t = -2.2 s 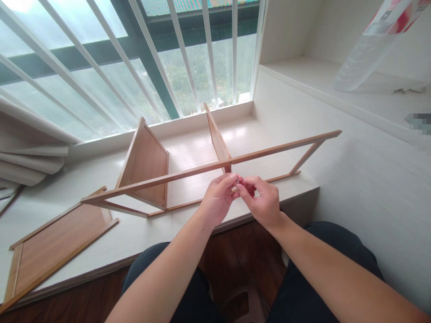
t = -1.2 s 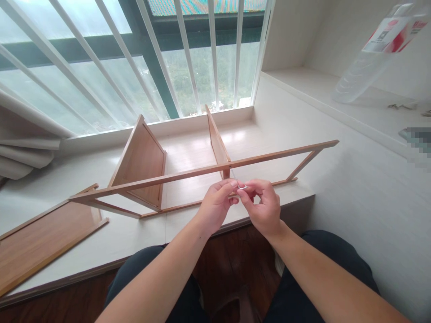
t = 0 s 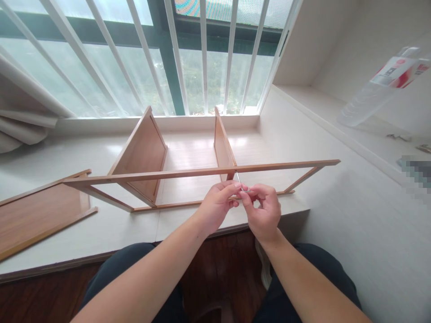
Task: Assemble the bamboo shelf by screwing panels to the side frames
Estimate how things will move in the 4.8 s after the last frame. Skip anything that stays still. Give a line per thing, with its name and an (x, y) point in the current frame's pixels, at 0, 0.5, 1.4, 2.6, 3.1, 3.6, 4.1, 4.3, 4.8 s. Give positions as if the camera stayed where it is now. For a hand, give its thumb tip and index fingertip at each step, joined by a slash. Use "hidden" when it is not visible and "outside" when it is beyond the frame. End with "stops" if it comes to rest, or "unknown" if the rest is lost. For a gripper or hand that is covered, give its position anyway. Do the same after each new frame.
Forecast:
right hand: (242, 195)/(249, 191) (241, 194)/(249, 190) (243, 205)/(249, 193) (245, 205)/(248, 193) unknown

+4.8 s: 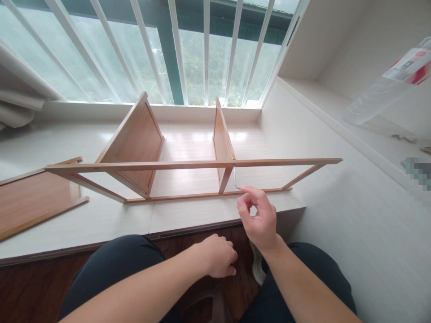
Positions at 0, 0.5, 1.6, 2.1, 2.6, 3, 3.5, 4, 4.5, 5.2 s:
left hand: (236, 275)/(231, 266) (236, 267)/(233, 259) (235, 265)/(232, 257) (234, 264)/(231, 257) (234, 264)/(231, 257) (234, 253)/(230, 249) (233, 259)/(229, 253) stops
right hand: (241, 201)/(240, 190) (242, 201)/(240, 191) (240, 188)/(239, 193) (242, 187)/(240, 190) (241, 188)/(240, 192) (238, 191)/(238, 194) (243, 189)/(242, 192) (244, 187)/(243, 191) (246, 187)/(244, 191) (242, 189)/(240, 193)

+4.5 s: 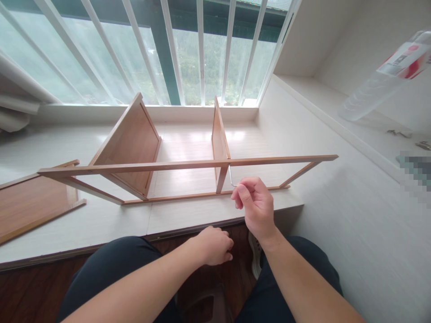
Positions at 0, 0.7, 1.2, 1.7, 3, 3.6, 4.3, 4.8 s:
silver L-shaped hex key: (231, 179) (230, 179) (229, 179) (229, 178) (229, 177) (221, 192) (231, 178) (229, 178)
right hand: (240, 186)/(239, 190) (237, 189)/(235, 192) (234, 187)/(233, 191) (233, 187)/(231, 190) (232, 187)/(228, 193) (227, 197)/(224, 201) (239, 190)/(233, 188) (237, 190)/(232, 189)

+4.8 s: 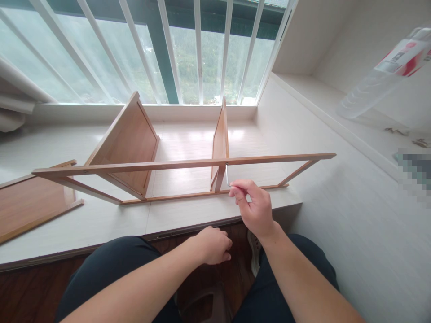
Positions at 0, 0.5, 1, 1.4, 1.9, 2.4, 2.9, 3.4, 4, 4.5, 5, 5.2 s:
right hand: (234, 189)/(229, 188) (237, 187)/(233, 187) (238, 186)/(234, 184) (235, 187)/(231, 185) (233, 189)/(229, 188) (230, 189)/(226, 190) (225, 189)/(220, 189) (218, 188)/(213, 186) (218, 192)/(214, 191) (235, 191)/(230, 193) (232, 190)/(229, 194) (230, 190)/(228, 195)

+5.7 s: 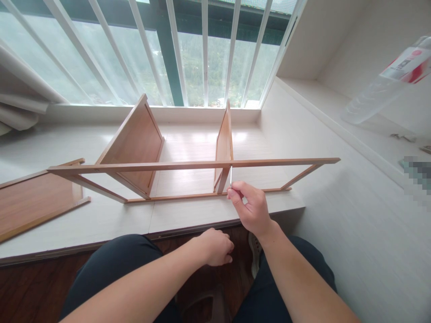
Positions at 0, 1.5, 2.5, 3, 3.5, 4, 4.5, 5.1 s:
right hand: (231, 192)/(229, 195) (233, 190)/(232, 197) (245, 187)/(240, 182) (241, 189)/(234, 186) (238, 190)/(232, 188) (234, 190)/(231, 191) (223, 190)/(222, 190) (222, 187)/(218, 188)

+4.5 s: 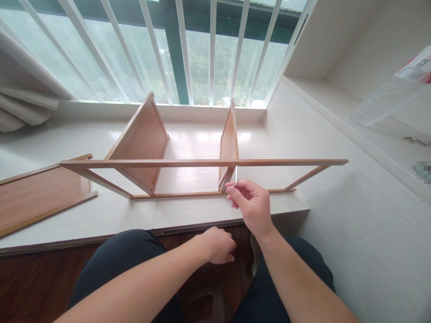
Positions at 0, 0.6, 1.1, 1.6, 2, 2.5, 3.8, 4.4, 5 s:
right hand: (228, 188)/(227, 189) (227, 186)/(223, 187) (232, 188)/(228, 189) (237, 189)/(232, 191) (235, 196)/(231, 198) (238, 193)/(237, 199) (240, 189)/(239, 197) (245, 189)/(239, 192) (247, 187)/(242, 188)

